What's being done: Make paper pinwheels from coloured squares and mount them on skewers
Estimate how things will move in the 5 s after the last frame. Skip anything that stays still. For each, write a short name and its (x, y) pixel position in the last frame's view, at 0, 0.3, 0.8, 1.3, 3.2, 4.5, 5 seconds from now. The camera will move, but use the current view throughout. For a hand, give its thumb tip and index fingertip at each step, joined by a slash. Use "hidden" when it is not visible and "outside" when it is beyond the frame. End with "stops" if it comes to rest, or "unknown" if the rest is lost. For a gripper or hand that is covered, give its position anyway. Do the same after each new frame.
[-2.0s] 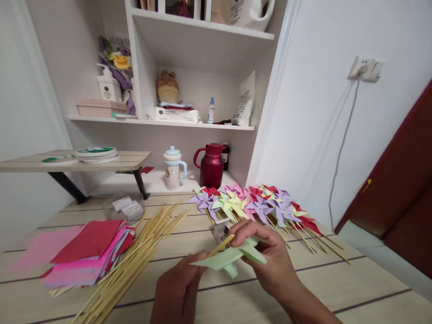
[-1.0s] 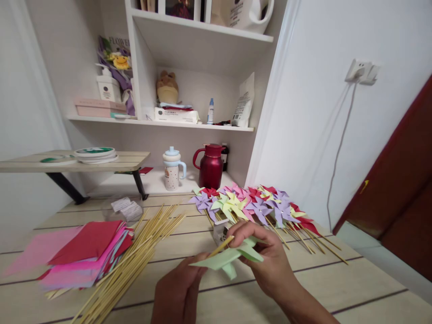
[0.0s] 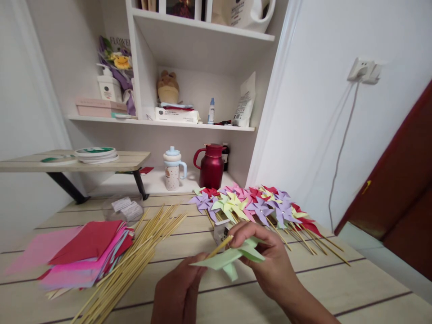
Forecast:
light green paper pinwheel: (231, 257) (230, 258) (230, 259) (230, 258) (231, 260) (230, 242) (236, 244)
bamboo skewer: (217, 249) (217, 250) (218, 252) (217, 251) (217, 253) (216, 236) (217, 239)
left hand: (204, 272)/(214, 257) (203, 273)/(212, 259) (207, 277)/(216, 260) (204, 275)/(213, 257) (205, 270)/(214, 259) (216, 245)/(219, 238) (217, 249)/(221, 251)
right hand: (231, 252)/(234, 248) (230, 252)/(234, 249) (231, 255)/(234, 250) (230, 255)/(234, 250) (231, 254)/(235, 250) (231, 236)/(235, 235) (235, 237)/(239, 237)

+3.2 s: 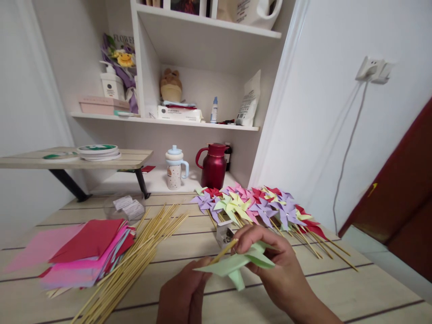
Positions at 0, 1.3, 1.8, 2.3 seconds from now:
light green paper pinwheel: (236, 263) (234, 244) (241, 246) (240, 247)
bamboo skewer: (221, 255) (219, 237) stops
left hand: (208, 272)/(217, 261) (220, 247)/(222, 239) (221, 250)/(224, 252) (221, 249)/(225, 255)
right hand: (235, 256)/(240, 252) (236, 237)/(240, 237) (240, 238)/(245, 239) (240, 240)/(243, 240)

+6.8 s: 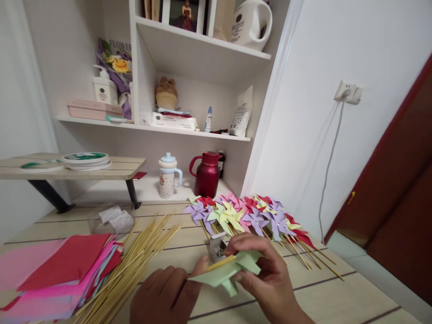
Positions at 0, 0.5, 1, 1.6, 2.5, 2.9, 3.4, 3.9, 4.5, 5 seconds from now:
light green paper pinwheel: (227, 272) (232, 279) (231, 273) (221, 251) (181, 230) (180, 230) (182, 230) (189, 222) (183, 228) (186, 225)
bamboo skewer: (210, 268) (213, 273) (216, 274) (205, 269) (186, 280) (184, 280) (188, 279) (195, 267) (192, 275) (193, 272)
left hand: (195, 284)/(203, 264) (196, 287)/(205, 266) (202, 290)/(204, 287) (204, 275)/(208, 273) (188, 253)/(194, 255) (185, 253)/(189, 255) (188, 254)/(193, 258) (185, 252)/(185, 251) (166, 243)/(166, 256) (175, 245)/(175, 253)
right hand: (237, 275)/(237, 253) (234, 266)/(237, 263) (236, 266)/(238, 265) (223, 251)/(225, 245) (199, 273)/(196, 285) (189, 303)/(190, 303) (188, 314)/(190, 316) (193, 286)/(196, 302) (191, 298)/(195, 311) (191, 294)/(196, 307)

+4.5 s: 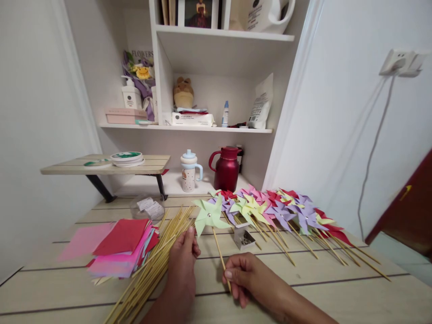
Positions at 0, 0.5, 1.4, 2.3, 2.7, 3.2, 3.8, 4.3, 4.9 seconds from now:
light green paper pinwheel: (210, 215) (212, 213) (210, 216) (246, 174) (282, 174) (280, 190) (279, 209) (277, 206) (274, 211)
bamboo skewer: (221, 255) (222, 253) (221, 257) (252, 212) (294, 206) (297, 219) (301, 236) stops
left hand: (196, 227)/(196, 238) (204, 229)/(204, 236) (189, 223)/(192, 228) (222, 235)/(215, 239) (224, 237)/(218, 242) stops
right hand: (222, 273)/(226, 284) (222, 269)/(227, 281) (222, 273)/(226, 284) (251, 220)/(251, 230) (290, 222)/(287, 222) unknown

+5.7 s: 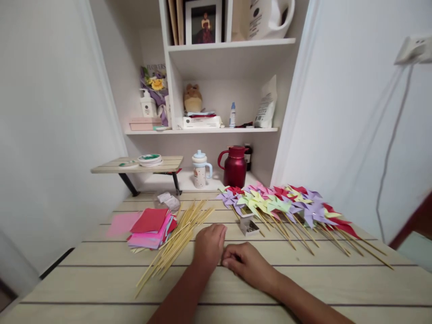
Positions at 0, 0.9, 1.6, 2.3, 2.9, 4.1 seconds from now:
red paper square with diagonal slits: (150, 221) (150, 221) (153, 221) (153, 220) (155, 219) (238, 228)
left hand: (223, 229)/(227, 234) (162, 222)/(165, 211) (155, 231)/(161, 216) (156, 229)/(159, 217) (159, 218)/(154, 221) (247, 253)/(251, 250)
right hand: (226, 262)/(226, 269) (230, 268)/(230, 275) (230, 267)/(230, 273) (231, 268)/(230, 273) (231, 269)/(231, 273) (246, 227)/(240, 224)

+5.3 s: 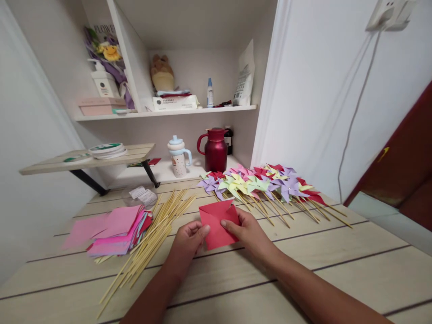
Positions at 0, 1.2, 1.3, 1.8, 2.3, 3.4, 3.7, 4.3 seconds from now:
red paper square with diagonal slits: (220, 224) (213, 227) (211, 230) (195, 217) (194, 217) (203, 218) stops
left hand: (212, 226)/(207, 237) (211, 225)/(206, 241) (211, 225)/(209, 236) (193, 214)/(190, 225) (193, 215)/(194, 218) (198, 217)/(205, 213) (202, 218)/(205, 232) (201, 216)/(208, 214)
right hand: (220, 221)/(219, 216) (223, 217)/(223, 210) (222, 217)/(222, 212) (225, 217)/(225, 197) (216, 235)/(204, 224) (218, 225)/(214, 227) (215, 227)/(214, 229) (217, 227)/(215, 225)

